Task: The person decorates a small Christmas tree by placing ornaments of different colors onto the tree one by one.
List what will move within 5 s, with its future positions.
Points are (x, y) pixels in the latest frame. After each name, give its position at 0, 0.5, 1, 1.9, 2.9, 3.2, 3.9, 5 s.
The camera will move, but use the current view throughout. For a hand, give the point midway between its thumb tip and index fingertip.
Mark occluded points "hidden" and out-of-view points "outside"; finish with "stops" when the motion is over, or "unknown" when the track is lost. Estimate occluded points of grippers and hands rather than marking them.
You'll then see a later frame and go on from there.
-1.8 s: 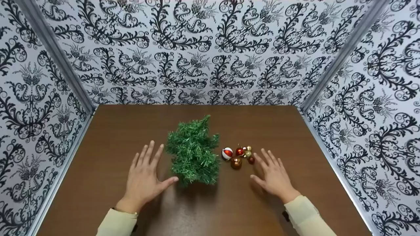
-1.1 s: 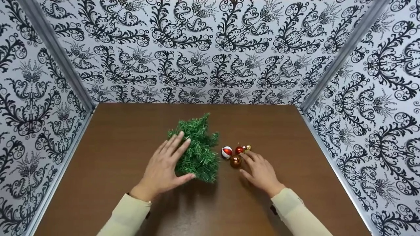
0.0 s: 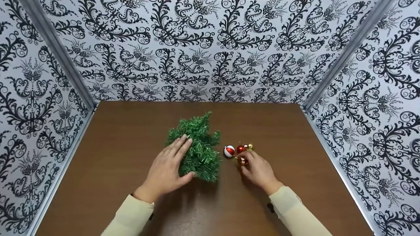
large shiny bronze ball ornament: (242, 161) (241, 163) (233, 167) (227, 170) (220, 173) (219, 174) (217, 174) (195, 187)
left hand: (194, 159) (194, 159) (194, 158) (195, 157) (203, 159) (208, 165) (205, 173) (197, 170)
right hand: (242, 163) (241, 165) (234, 170) (229, 173) (221, 175) (220, 176) (218, 177) (201, 176)

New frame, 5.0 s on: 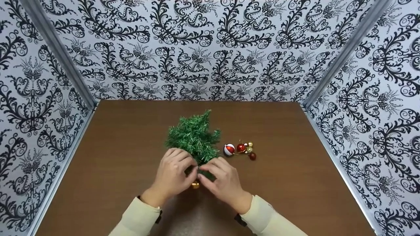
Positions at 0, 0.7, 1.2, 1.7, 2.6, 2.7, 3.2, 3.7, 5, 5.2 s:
large shiny bronze ball ornament: (195, 184) (189, 183) (182, 183) (182, 184) (185, 186) (184, 187) (179, 186) stops
left hand: (197, 168) (188, 177) (182, 174) (182, 168) (185, 169) (185, 169) (199, 159) (197, 159) (191, 159) (191, 159)
right hand: (200, 173) (197, 176) (195, 173) (195, 171) (200, 172) (200, 173) (219, 163) (225, 164) (254, 157) (254, 157)

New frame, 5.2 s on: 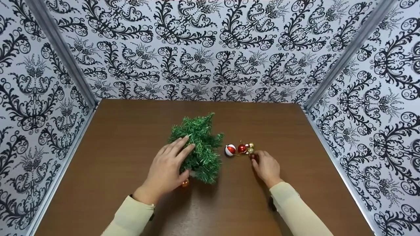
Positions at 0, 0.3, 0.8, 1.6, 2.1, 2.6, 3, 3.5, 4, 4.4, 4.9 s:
small dark red ball ornament: (253, 157) (254, 157) (254, 157) (253, 157) (255, 157) (256, 157) (252, 154) (239, 155) (221, 160) (212, 164) (211, 166)
left hand: (193, 159) (191, 158) (189, 157) (183, 155) (184, 155) (183, 155) (184, 155) (185, 155) (191, 156) (203, 167) (203, 165)
right hand: (255, 158) (256, 159) (256, 159) (256, 159) (257, 160) (256, 159) (253, 157) (240, 158) (223, 163) (214, 166) (213, 168)

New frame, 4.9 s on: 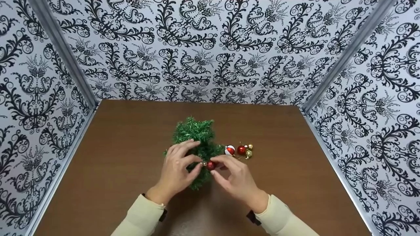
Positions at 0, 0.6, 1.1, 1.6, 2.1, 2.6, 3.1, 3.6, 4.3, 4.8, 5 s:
small dark red ball ornament: (211, 166) (209, 175) hidden hidden hidden hidden hidden hidden hidden hidden hidden
left hand: (203, 165) (195, 170) (197, 170) (193, 167) (194, 166) (196, 164) (197, 164) (198, 165) stops
right hand: (212, 168) (210, 176) (203, 172) (205, 167) stops

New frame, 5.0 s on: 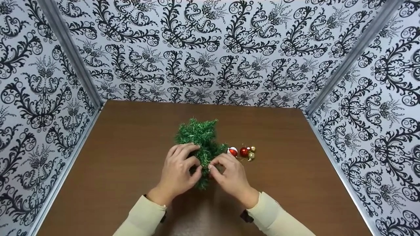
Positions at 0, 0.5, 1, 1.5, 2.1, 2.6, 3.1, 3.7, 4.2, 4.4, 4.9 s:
left hand: (200, 168) (200, 165) (201, 165) (201, 165) (202, 167) (208, 160) (208, 161) (208, 161) (208, 162) (206, 163) (198, 159)
right hand: (211, 168) (211, 167) (212, 169) (213, 167) (213, 169) (222, 166) (249, 159) (252, 158) stops

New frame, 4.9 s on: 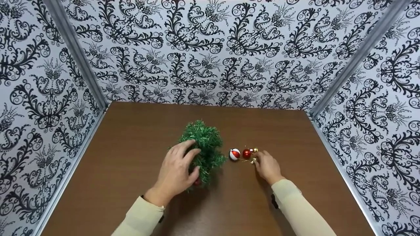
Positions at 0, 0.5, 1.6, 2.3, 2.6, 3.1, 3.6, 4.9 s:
small glittery gold ball ornament: (255, 159) (255, 159) (252, 157) (236, 162) (230, 164) (227, 167) (223, 168) (216, 179)
right hand: (255, 161) (256, 161) (254, 159) (237, 165) (232, 168) (229, 170) (225, 172) (218, 181)

